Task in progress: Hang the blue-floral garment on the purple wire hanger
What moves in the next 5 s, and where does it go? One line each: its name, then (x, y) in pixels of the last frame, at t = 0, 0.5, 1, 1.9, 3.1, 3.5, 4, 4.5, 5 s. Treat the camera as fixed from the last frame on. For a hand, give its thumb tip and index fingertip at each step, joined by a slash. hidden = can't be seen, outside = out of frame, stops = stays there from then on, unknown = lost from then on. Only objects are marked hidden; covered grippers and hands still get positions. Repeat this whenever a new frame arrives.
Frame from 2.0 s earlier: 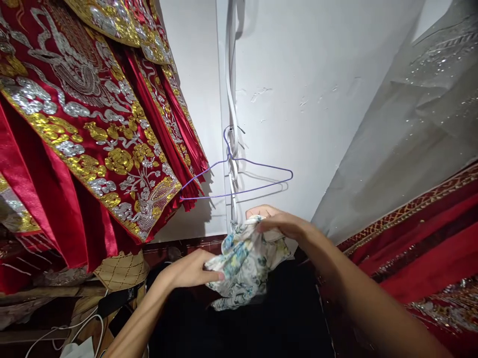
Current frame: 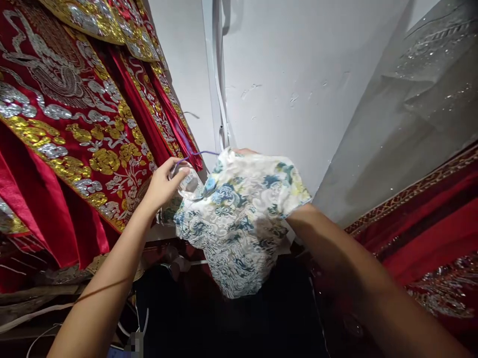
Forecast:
blue-floral garment: (239, 219) (182, 295) (226, 224) (221, 223) (227, 220) (235, 222) (237, 226) (228, 216) (245, 260)
purple wire hanger: (200, 159) (171, 231) (254, 166) (229, 175) stops
left hand: (185, 169)/(188, 169) (180, 188)/(213, 194) unknown
right hand: (237, 172)/(230, 163) (217, 225)/(209, 181) (263, 196)/(274, 167) (237, 251)/(242, 265) (235, 265)/(236, 276) (250, 194)/(248, 202) (238, 182)/(238, 192) (239, 238)/(245, 252) (251, 230)/(240, 246)

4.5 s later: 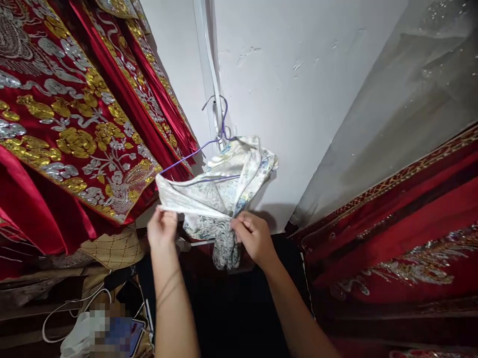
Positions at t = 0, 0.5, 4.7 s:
blue-floral garment: (223, 199) (239, 241) (208, 210)
left hand: (166, 205)/(168, 213) (228, 228)/(232, 231) (187, 232)/(179, 229)
right hand: (234, 220)/(240, 233) (246, 213)/(235, 228) (222, 213)/(223, 225)

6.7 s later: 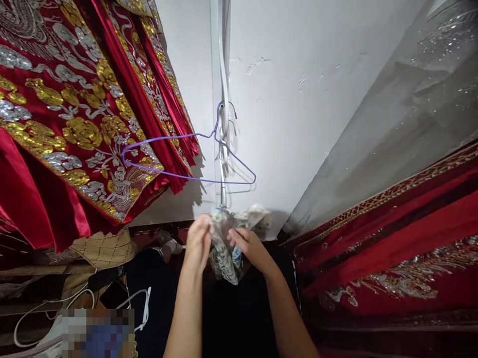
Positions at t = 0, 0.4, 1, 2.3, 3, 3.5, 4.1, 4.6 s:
blue-floral garment: (228, 247) (227, 249) (218, 235) (245, 198) (149, 278) (211, 204) (215, 212) (216, 210)
purple wire hanger: (205, 159) (205, 159) (205, 159) (211, 134) (172, 198) (225, 154) (229, 163) (229, 163)
left hand: (210, 221)/(216, 223) (212, 223)/(217, 203) (182, 238)/(181, 242) (194, 146)/(185, 157) (208, 156)/(223, 161) (199, 227)/(197, 217) (205, 246)/(197, 234) (207, 244)/(199, 235)
right hand: (230, 238)/(229, 249) (224, 216)/(212, 232) (242, 187)/(232, 186) unknown

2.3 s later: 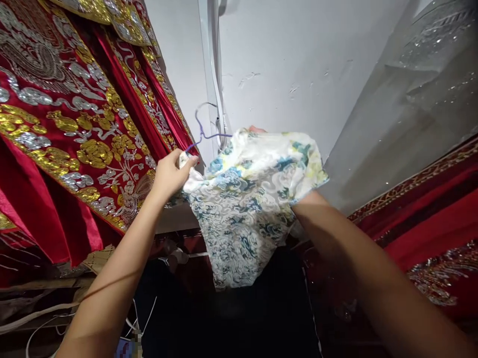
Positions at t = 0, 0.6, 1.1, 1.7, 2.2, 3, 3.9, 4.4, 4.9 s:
blue-floral garment: (245, 204) (153, 286) (213, 211) (217, 218) (218, 217) (232, 208) (228, 213) (233, 219) (229, 266)
purple wire hanger: (209, 144) (173, 207) (224, 162) (228, 170) stops
left hand: (193, 157)/(185, 167) (204, 167)/(219, 170) (201, 235)/(200, 225) (208, 253)/(200, 242) (211, 252)/(202, 243) (238, 252)/(239, 255) (213, 177)/(216, 176) (194, 222)/(200, 225) (244, 256)/(248, 244)

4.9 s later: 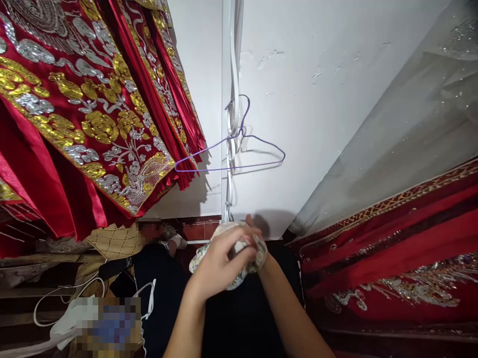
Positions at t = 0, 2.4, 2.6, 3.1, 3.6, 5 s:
blue-floral garment: (233, 254) (260, 268) (224, 273) (192, 225) (230, 209) (217, 203)
purple wire hanger: (235, 153) (239, 204) (208, 215) (208, 159) (230, 155) (230, 155)
left hand: (251, 245)/(256, 233) (255, 190)/(242, 204) (243, 192)/(222, 223) (143, 129)/(182, 148) unknown
right hand: (240, 225)/(225, 239) (253, 232)/(255, 239) (245, 216)/(234, 194) (248, 165)/(250, 155) (264, 186)/(259, 161) (233, 238)/(237, 248)

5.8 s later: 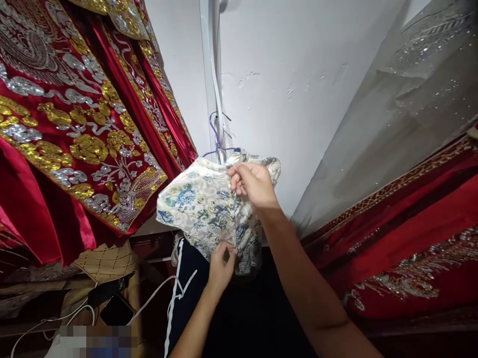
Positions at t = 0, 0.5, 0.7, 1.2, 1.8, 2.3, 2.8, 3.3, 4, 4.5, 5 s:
blue-floral garment: (220, 211) (219, 209) (208, 205) (216, 212) (228, 214) (239, 257) (226, 256) (218, 236) (231, 226) (237, 220) (236, 201)
purple wire hanger: (220, 153) (220, 153) (220, 153) (220, 153) (220, 153) (220, 153) (220, 153) (220, 153) (235, 173) (219, 163) (202, 148)
left hand: (236, 248)/(237, 254) (209, 170)/(209, 175) (180, 166)/(182, 171) (203, 178)/(203, 183) (196, 228)/(201, 225) (238, 235)/(240, 240) (210, 238)/(212, 242) (191, 244)/(191, 250) (190, 196)/(198, 189) (179, 175)/(180, 166) (185, 160)/(184, 160)
right hand: (233, 167)/(229, 175) (222, 188)/(221, 197) (225, 208)/(223, 218) (212, 187)/(215, 199) (256, 226)/(254, 233) (245, 233)/(244, 238) (224, 220)/(225, 223) (235, 185)/(229, 185) (254, 192)/(254, 199) (274, 175)/(279, 180) (236, 155)/(226, 150)

